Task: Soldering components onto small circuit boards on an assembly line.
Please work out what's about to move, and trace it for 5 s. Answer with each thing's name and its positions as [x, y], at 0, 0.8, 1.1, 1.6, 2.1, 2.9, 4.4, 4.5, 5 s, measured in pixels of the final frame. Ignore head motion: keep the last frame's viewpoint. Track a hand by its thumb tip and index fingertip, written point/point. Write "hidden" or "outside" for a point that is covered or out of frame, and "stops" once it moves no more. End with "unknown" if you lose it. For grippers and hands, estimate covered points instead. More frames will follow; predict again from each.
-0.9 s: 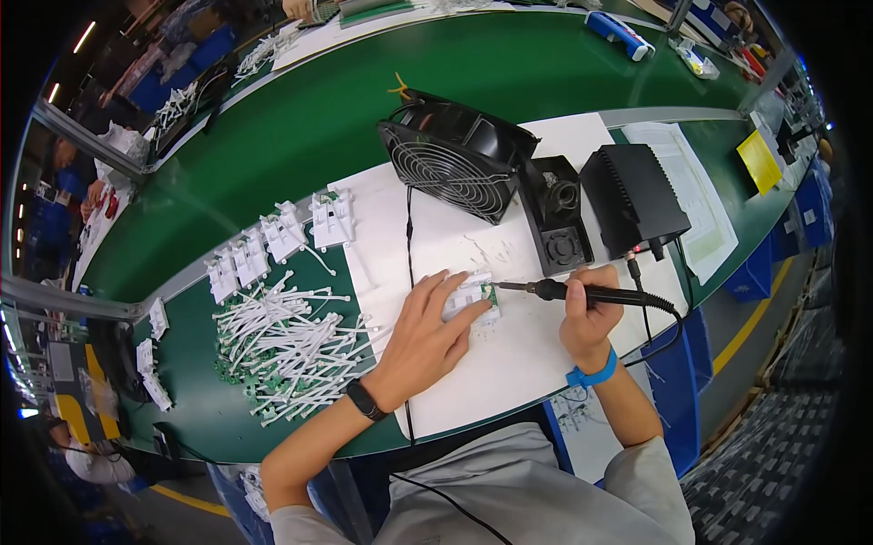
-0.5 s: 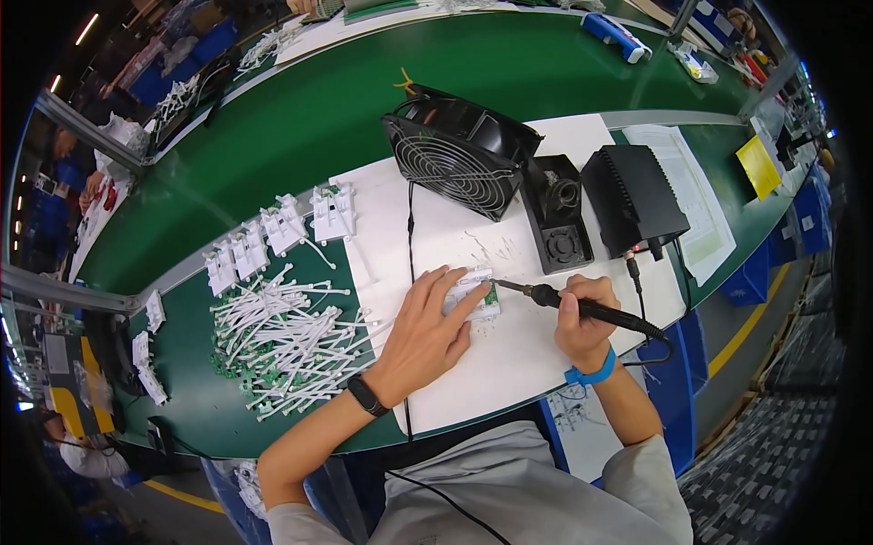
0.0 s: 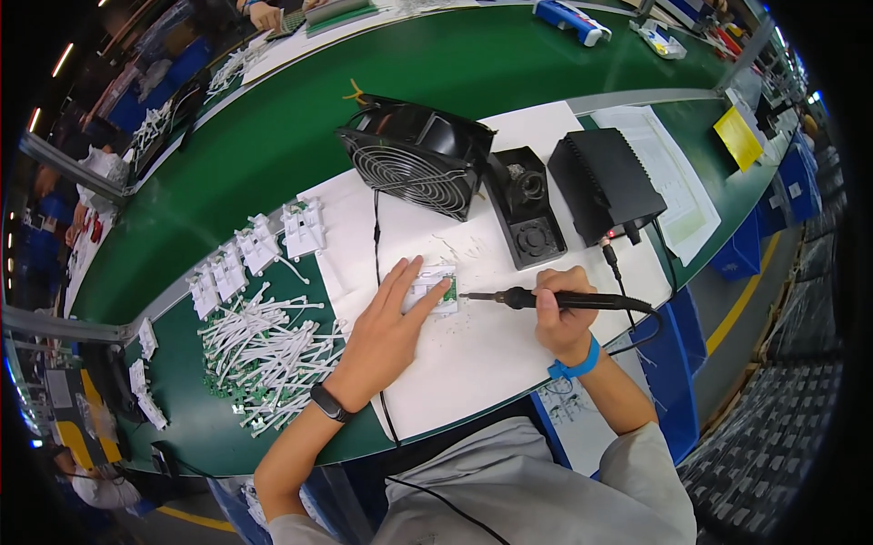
black soldering iron: [535, 298] [554, 298] [548, 307] [436, 380] [371, 385] [396, 372] [486, 279] [501, 272] [485, 274]
white plastic housing with green circuit board: [435, 290] [431, 282] [439, 264] [445, 270] [446, 270] hidden [458, 255] [460, 251] [441, 262]
left hand: [408, 319]/[444, 283] [426, 313]/[435, 272] [454, 299]/[434, 264] [454, 314]/[444, 279] [455, 313]/[446, 279] unknown
right hand: [534, 291]/[544, 289] [534, 286]/[543, 285] [531, 274]/[545, 271] [504, 261]/[524, 270] [496, 259]/[517, 270] [531, 255]/[546, 267] [559, 170]/[567, 171] [557, 172]/[563, 169] [545, 171]/[550, 152]

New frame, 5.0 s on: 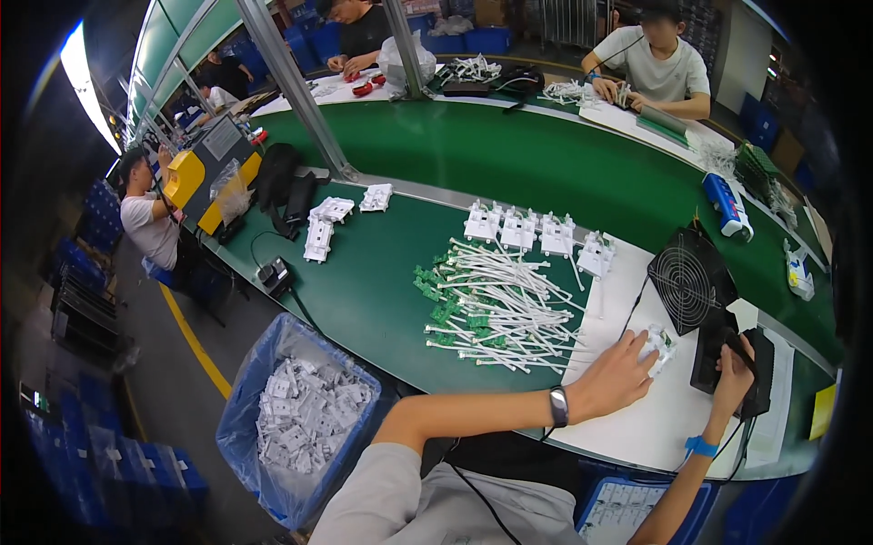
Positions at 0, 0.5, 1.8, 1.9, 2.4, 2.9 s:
black soldering iron: [737, 349] [740, 369] stops
white plastic housing with green circuit board: [656, 349] [434, 180] [448, 202] [448, 202] [448, 202] hidden
white plastic housing: [377, 198] [377, 198] [407, 203] [402, 203] [389, 192] [486, 207]
white cable with small green board: hidden hidden hidden hidden [533, 302] [584, 266]
left hand: [645, 378]/[654, 347] [445, 192]/[432, 185] [411, 217]/[400, 192] [407, 218]/[391, 185] [404, 192]/[374, 180] [497, 211]/[471, 179]
right hand: [728, 344]/[737, 335] [680, 397]/[682, 386] [485, 343]/[490, 327] [484, 343]/[491, 333] [537, 302]/[544, 296] [582, 277]/[578, 257]

